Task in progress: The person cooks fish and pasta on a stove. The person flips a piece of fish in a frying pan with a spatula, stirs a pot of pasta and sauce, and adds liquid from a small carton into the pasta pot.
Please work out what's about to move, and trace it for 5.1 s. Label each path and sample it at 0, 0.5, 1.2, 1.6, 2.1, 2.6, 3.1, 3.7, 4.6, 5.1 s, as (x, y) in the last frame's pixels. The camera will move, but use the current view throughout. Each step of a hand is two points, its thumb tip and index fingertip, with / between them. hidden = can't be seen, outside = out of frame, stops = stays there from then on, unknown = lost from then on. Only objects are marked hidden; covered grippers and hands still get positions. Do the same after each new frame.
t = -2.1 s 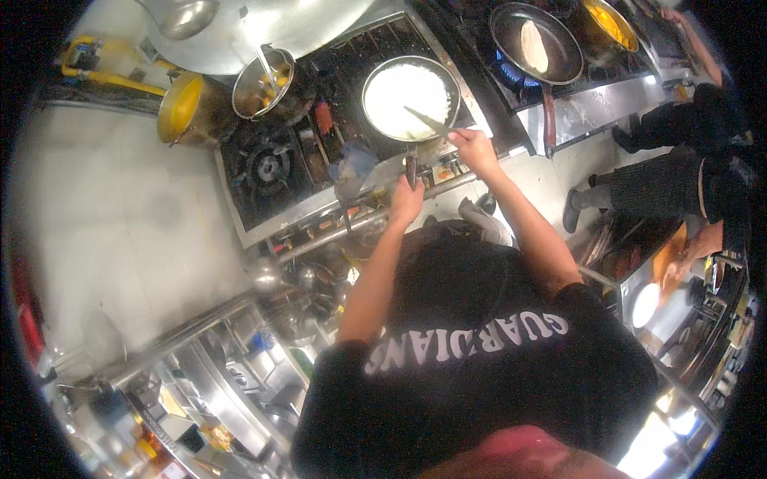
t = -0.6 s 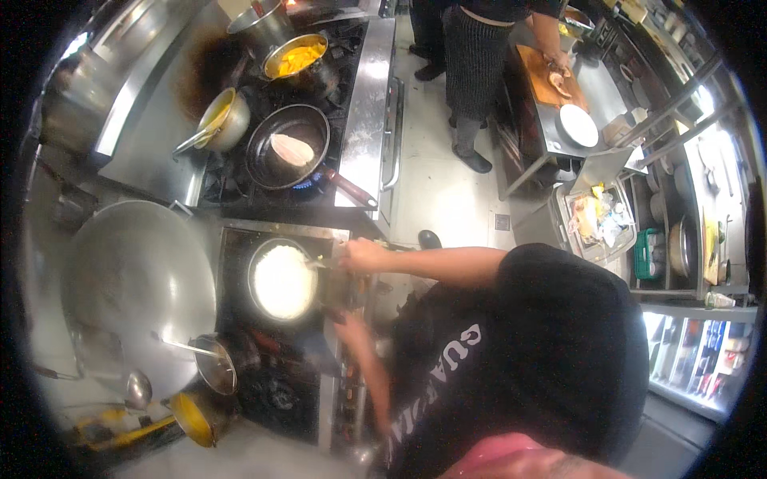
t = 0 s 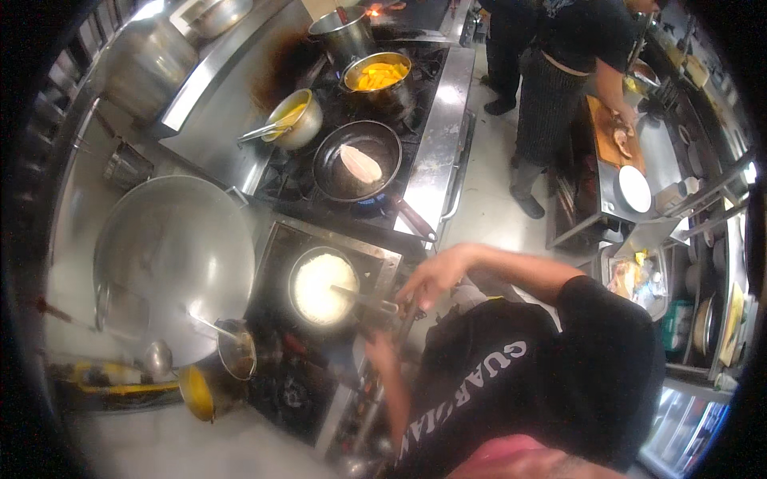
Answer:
frying pan of white sauce: (324, 287) (314, 296) (314, 292) (306, 243) (292, 160) (301, 139) (298, 160) (325, 252) (314, 338) (306, 310)
pasta strainer basket: (338, 23) (338, 23) (324, 31) (331, 26) (328, 24) outside outside (326, 15) (325, 30) (325, 30)
left hand: (378, 331)/(378, 332) (377, 327)/(377, 329) (403, 323)/(402, 326) (394, 285)/(398, 289) (372, 210)/(373, 213) (370, 186)/(370, 189) (379, 207)/(378, 209) (420, 293)/(422, 296) (385, 357)/(384, 357) (360, 324)/(361, 327)
right hand: (424, 309)/(397, 294) (384, 33)/(378, 34) (321, 26)/(322, 21) (327, 6)/(329, 6) (324, 14)/(325, 6) outside outside (326, 7)/(324, 2) (436, 100)/(434, 80) (589, 207)/(592, 206)

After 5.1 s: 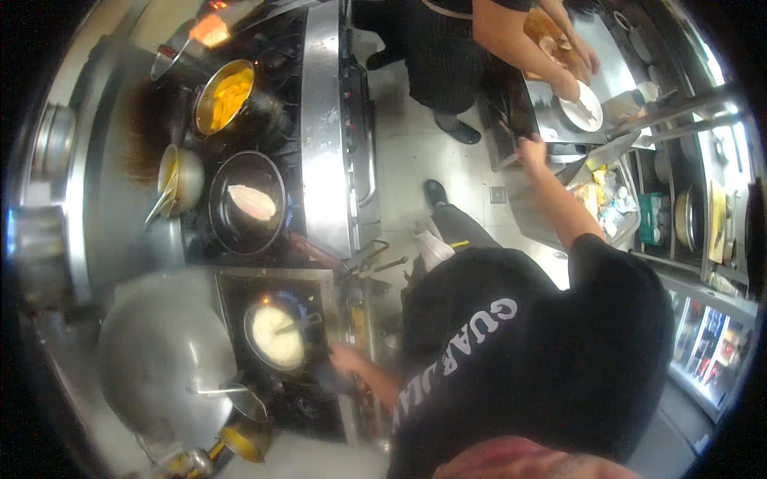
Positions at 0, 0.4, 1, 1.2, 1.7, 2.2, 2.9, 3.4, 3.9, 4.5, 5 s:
left hand: (327, 331)/(330, 332) (329, 346)/(331, 347) (344, 345)/(339, 347) (353, 361)/(349, 364) (347, 365)/(342, 366) (339, 361)/(332, 362) (341, 360)/(335, 362) (347, 363)/(342, 363) (346, 366)/(338, 372) (326, 271)/(326, 269) (370, 284)/(367, 283)
right hand: (534, 144)/(538, 140) (522, 150)/(519, 151) (425, 186)/(417, 181) (415, 178)/(409, 174) (429, 200)/(422, 195) (447, 203)/(441, 199) (442, 205)/(438, 201) (442, 204)/(437, 200) (445, 203)/(440, 199) (456, 214)/(452, 209) (496, 218)/(494, 215)

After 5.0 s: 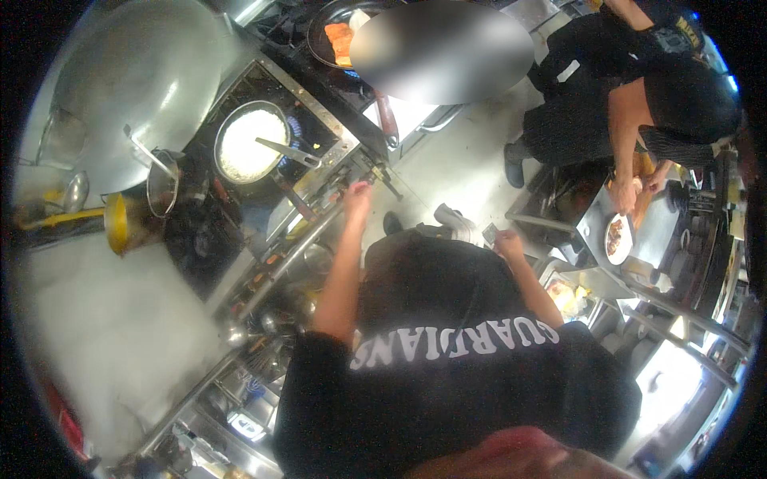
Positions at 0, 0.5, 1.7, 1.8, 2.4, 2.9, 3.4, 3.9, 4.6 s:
black frying pan with brown handle: (345, 32) (345, 32) (345, 32) (345, 32) (345, 32) (361, 33) (362, 47) stops
slotted metal spatula: hidden hidden (270, 325) (254, 328) (340, 276) (453, 50) (422, 41) (416, 49) (409, 55)
left hand: (369, 186)/(365, 183) (344, 256)/(339, 254) (263, 351)/(265, 350) (257, 337)/(258, 337) (267, 308)/(290, 296) (396, 109)/(394, 108) (375, 138)/(371, 137) (380, 141)/(369, 133) (379, 143)/(369, 132)
right hand: (498, 237)/(497, 235) (485, 228)/(485, 229) (408, 237)/(407, 228) (407, 249)/(406, 238) (379, 242)/(382, 239) (508, 107)/(513, 92) (483, 26)/(480, 22) (467, 28)/(462, 24) (470, 44)/(463, 36)

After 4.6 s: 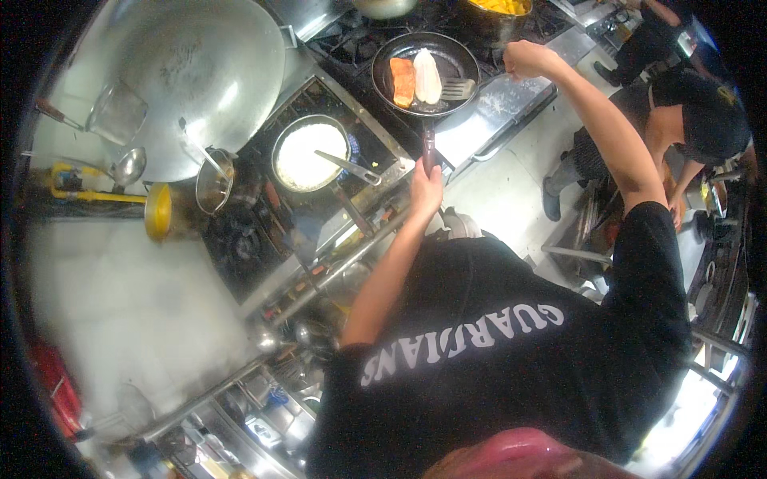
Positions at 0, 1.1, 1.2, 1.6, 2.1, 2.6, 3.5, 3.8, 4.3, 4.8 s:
black frying pan with brown handle: (424, 74) (422, 69) (422, 69) (422, 69) (422, 69) (422, 69) (438, 61) (427, 66) stops
slotted metal spatula: (467, 85) (433, 39) (398, 57) (296, 198) (292, 191) hidden hidden hidden (283, 204) (283, 204)
red spatula with black handle: (274, 219) (274, 219) (274, 219) (301, 250) (290, 252) (270, 231) (516, 87) (512, 69) (493, 79) (486, 88)
left hand: (438, 166)/(428, 155) (423, 177)/(401, 166) (411, 199)/(393, 188) (312, 280)/(316, 276) (307, 312)/(303, 307) (329, 315)/(321, 304) (439, 142)/(438, 145) (413, 150)/(411, 150) stops
right hand: (522, 79)/(516, 71) (494, 79)/(489, 71) (467, 103)/(457, 92) (329, 230)/(328, 217) (316, 213)/(315, 227) (302, 280)/(300, 279) (555, 150)/(561, 134) (565, 116)/(560, 98) (554, 91)/(546, 80) (543, 105)/(541, 101)

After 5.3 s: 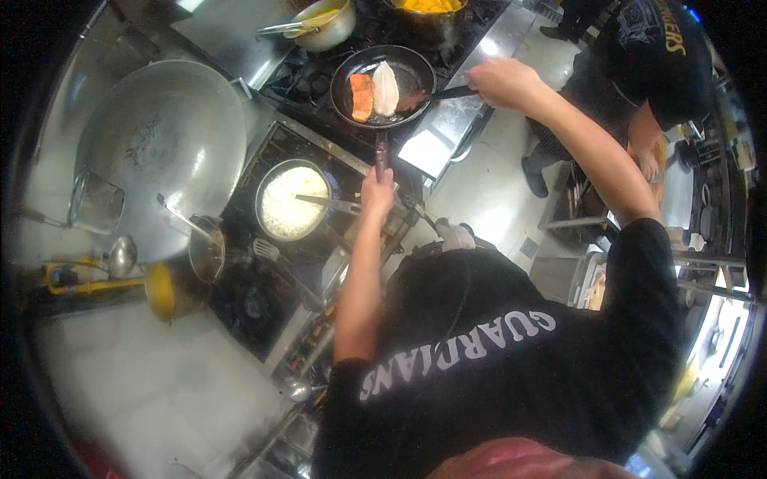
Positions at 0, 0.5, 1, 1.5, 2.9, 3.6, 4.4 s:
black frying pan with brown handle: (382, 86) (383, 87) (386, 85) (377, 89) (371, 93) (390, 83) (398, 86)
red spatula with black handle: (436, 96) (434, 101) (436, 85) (436, 82) hidden (447, 67) (454, 81)
left hand: (390, 171)/(389, 173) (393, 170)/(394, 174) (394, 171)/(389, 170) (378, 173)/(378, 177) (370, 173)/(364, 164) (366, 168)/(359, 161) (389, 170)/(380, 165)
right hand: (489, 91)/(488, 90) (489, 89)/(487, 88) (474, 80)/(473, 80) (468, 82)/(469, 83) (496, 100)/(497, 100) (486, 60)/(486, 63) (504, 57)/(505, 59)

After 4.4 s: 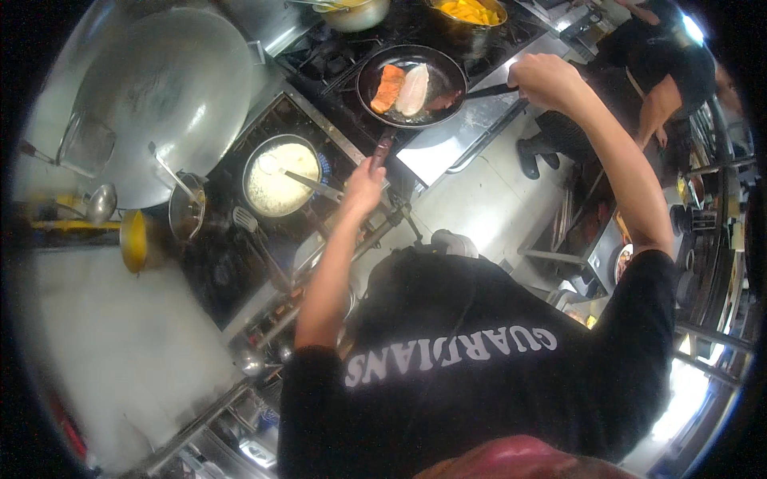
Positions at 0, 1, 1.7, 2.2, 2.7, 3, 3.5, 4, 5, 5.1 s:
red spatula with black handle: (470, 96) (468, 115) (474, 99) (475, 88) (470, 69) (469, 62) (472, 60) (479, 95) (443, 98) (441, 98)
left hand: (382, 168)/(374, 161) (454, 175)/(446, 172) (439, 176)/(435, 174) (418, 177)/(416, 172) (404, 177)/(404, 175) (386, 176)/(384, 175) (369, 171)/(366, 173) (428, 174)/(422, 177) (450, 170)/(443, 170) (452, 170)/(445, 170)
right hand: (527, 84)/(527, 86) (511, 114)/(513, 116) (515, 88)/(516, 88) (521, 80)/(524, 82) (512, 66)/(512, 67) (518, 58)/(518, 59) (516, 52)/(515, 54) (526, 79)/(526, 79) (470, 94)/(473, 93) (469, 96)/(472, 95)

